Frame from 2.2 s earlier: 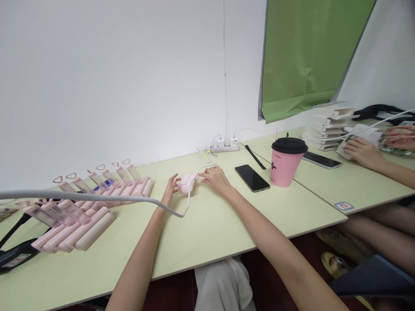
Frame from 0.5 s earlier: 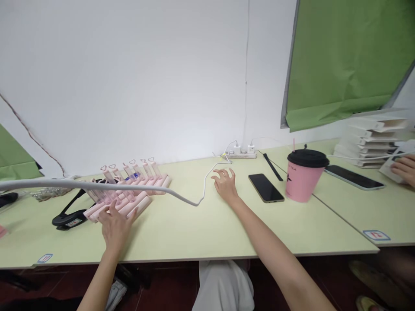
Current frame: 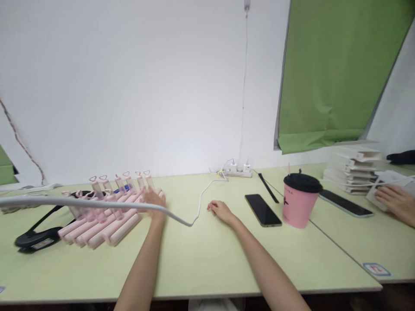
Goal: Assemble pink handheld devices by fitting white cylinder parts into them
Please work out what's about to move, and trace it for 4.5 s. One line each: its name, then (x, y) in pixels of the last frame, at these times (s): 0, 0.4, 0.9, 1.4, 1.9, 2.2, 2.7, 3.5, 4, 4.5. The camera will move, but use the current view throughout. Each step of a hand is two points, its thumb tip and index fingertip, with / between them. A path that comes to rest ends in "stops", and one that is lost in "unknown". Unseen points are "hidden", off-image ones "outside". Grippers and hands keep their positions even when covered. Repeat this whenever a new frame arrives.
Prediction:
white cylinder: hidden hidden hidden (186, 199) (186, 194) (190, 192) (197, 191) (180, 201) (185, 196) (156, 192)
translucent pink cover: hidden hidden hidden (186, 199) (185, 194) (175, 193) (160, 195) (157, 203) stops
pink cylinder holder frame: (160, 194) (161, 195) (195, 197) (193, 199) (192, 195) (196, 193) (203, 191) (186, 203) (192, 195) (163, 193)
clear handle with pink heart loop: (149, 181) (159, 182) (171, 187) (185, 191) (201, 197) (205, 194) (213, 193) (195, 205) (207, 197) (217, 191)
left hand: (163, 192)/(155, 185) (161, 199)/(158, 194) (192, 208)/(194, 202) (186, 199)/(185, 198) (183, 197)/(176, 189) (172, 192)/(169, 189) (162, 197)/(154, 193) (190, 200)/(187, 200) (194, 198)/(186, 199) (167, 190)/(159, 192)
right hand: (210, 204)/(207, 209) (208, 206)/(206, 212) (201, 211)/(201, 201) (206, 203)/(201, 198) (205, 200)/(202, 196) (211, 196)/(208, 192) (216, 195)/(213, 192) (200, 209)/(201, 198) (208, 204)/(210, 203) (224, 196)/(225, 199)

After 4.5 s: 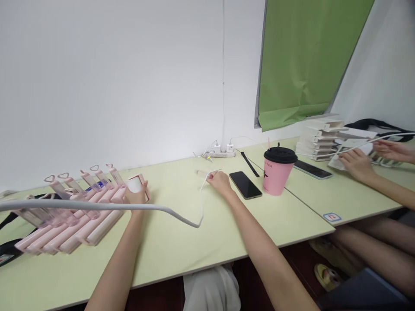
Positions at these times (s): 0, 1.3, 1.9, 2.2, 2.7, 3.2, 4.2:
white cylinder: (134, 184) (163, 190) (163, 190) (163, 190) (165, 188) (186, 189) (187, 188)
clear handle with pink heart loop: (202, 174) (196, 193) (176, 181) (196, 190) (204, 182) (219, 171) (219, 171)
left hand: (147, 180)/(139, 183) (194, 193)/(192, 197) (180, 185)/(177, 187) (192, 194)/(191, 189) (181, 191)/(176, 179) (192, 192)/(194, 182) (193, 193)/(192, 180)
right hand: (209, 177)/(210, 180) (201, 190)/(203, 190) (202, 186)/(206, 185) (211, 180)/(209, 171) (209, 181)/(206, 176) (193, 181)/(191, 180) (191, 180)/(188, 176)

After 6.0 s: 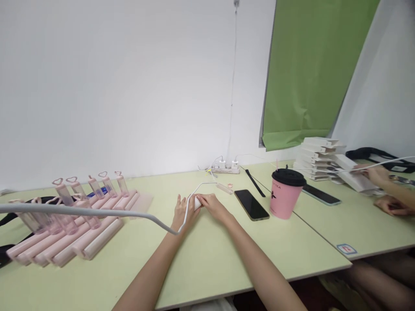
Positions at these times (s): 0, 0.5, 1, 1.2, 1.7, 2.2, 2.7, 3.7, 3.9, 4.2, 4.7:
round pink end cap: hidden hidden hidden hidden (206, 203) hidden hidden hidden (216, 197) stops
left hand: (198, 205)/(196, 196) (195, 210)/(198, 203) (197, 208)/(193, 197) (201, 214)/(197, 195) (188, 208)/(185, 198) (189, 208)/(187, 201) (191, 210)/(188, 202) (184, 208)/(182, 202) (179, 199)/(177, 196) (173, 194)/(174, 195) (175, 196)/(174, 196)
right hand: (198, 197)/(193, 201) (199, 203)/(197, 206) (201, 198)/(197, 191) (195, 209)/(193, 194) (203, 207)/(203, 197) (203, 208)/(202, 192) (203, 207)/(201, 196) (207, 205)/(204, 190) (220, 196)/(212, 190) (228, 195)/(223, 197) (226, 190)/(223, 191)

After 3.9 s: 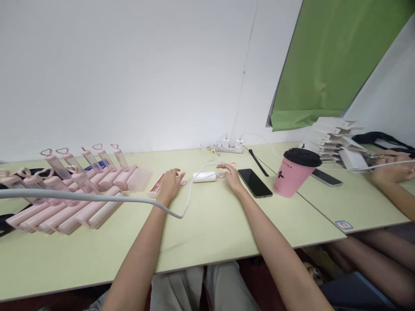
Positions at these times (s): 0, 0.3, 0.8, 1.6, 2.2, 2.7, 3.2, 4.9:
white cylinder: (205, 177) (205, 177) (205, 177) (205, 177) (211, 175) (208, 173) (210, 176) (214, 175)
round pink end cap: (184, 182) (184, 182) (184, 182) (184, 182) (184, 182) (184, 182) (184, 182) (194, 177)
round pink end cap: (221, 175) (221, 175) (221, 175) (221, 175) (221, 174) (214, 167) (213, 168) hidden
left hand: (183, 176)/(181, 173) (178, 171)/(178, 172) (179, 173)/(178, 173) (186, 178)/(184, 171) (215, 180)/(215, 167) (216, 174)/(212, 166) (216, 175)/(212, 164) (198, 177)/(195, 175)
right hand: (226, 174)/(218, 169) (233, 174)/(228, 175) (231, 168)/(228, 170) (221, 178)/(222, 169) (219, 176)/(219, 167) (214, 169)/(213, 164) (214, 168)/(210, 166) (218, 170)/(225, 172)

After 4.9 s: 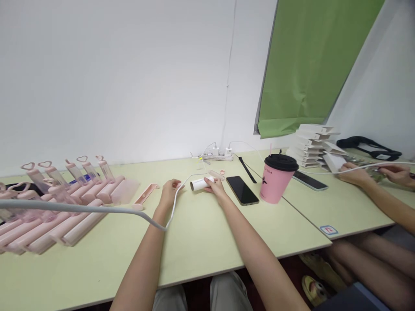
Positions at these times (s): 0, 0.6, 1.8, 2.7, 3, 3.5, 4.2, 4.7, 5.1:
white cylinder: (202, 183) (198, 179) (197, 184) (189, 182) (187, 183) (191, 186) stops
round pink end cap: (179, 186) (187, 178) (185, 185) hidden hidden hidden hidden hidden hidden
left hand: (184, 185)/(182, 184) (191, 178)/(187, 175) (188, 185)/(186, 184) (184, 190)/(187, 181) (181, 189)/(184, 180) (188, 191)/(189, 182) (193, 192)/(194, 181) stops
right hand: (205, 178)/(212, 179) (203, 175)/(205, 178) (202, 184)/(205, 182) (219, 183)/(219, 175) (209, 185)/(209, 183) (209, 177)/(204, 181) (207, 177)/(202, 175) stops

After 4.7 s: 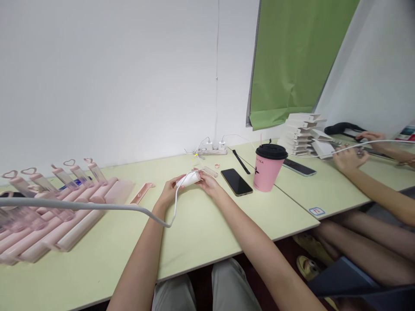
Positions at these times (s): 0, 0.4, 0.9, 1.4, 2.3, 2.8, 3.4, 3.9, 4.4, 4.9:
white cylinder: (188, 180) (189, 181) (184, 180) (173, 178) (176, 179) (179, 180) (177, 177) (177, 173) stops
round pink end cap: (198, 175) (200, 178) (195, 177) (188, 174) (188, 177) (191, 178) (189, 172) (188, 166) stops
left hand: (187, 186)/(187, 176) (187, 186)/(186, 177) (183, 184)/(182, 176) (170, 184)/(169, 176) (175, 183)/(174, 176) (176, 184)/(175, 177) (175, 182)/(175, 175) (177, 178)/(175, 172) stops
right hand: (198, 172)/(194, 169) (200, 173)/(196, 171) (189, 179)/(192, 170) (211, 177)/(209, 172) (190, 180)/(189, 181) (190, 180)/(189, 176) (186, 174)/(184, 168) (185, 172)/(185, 160) (188, 169)/(185, 161) (189, 167)/(185, 162)

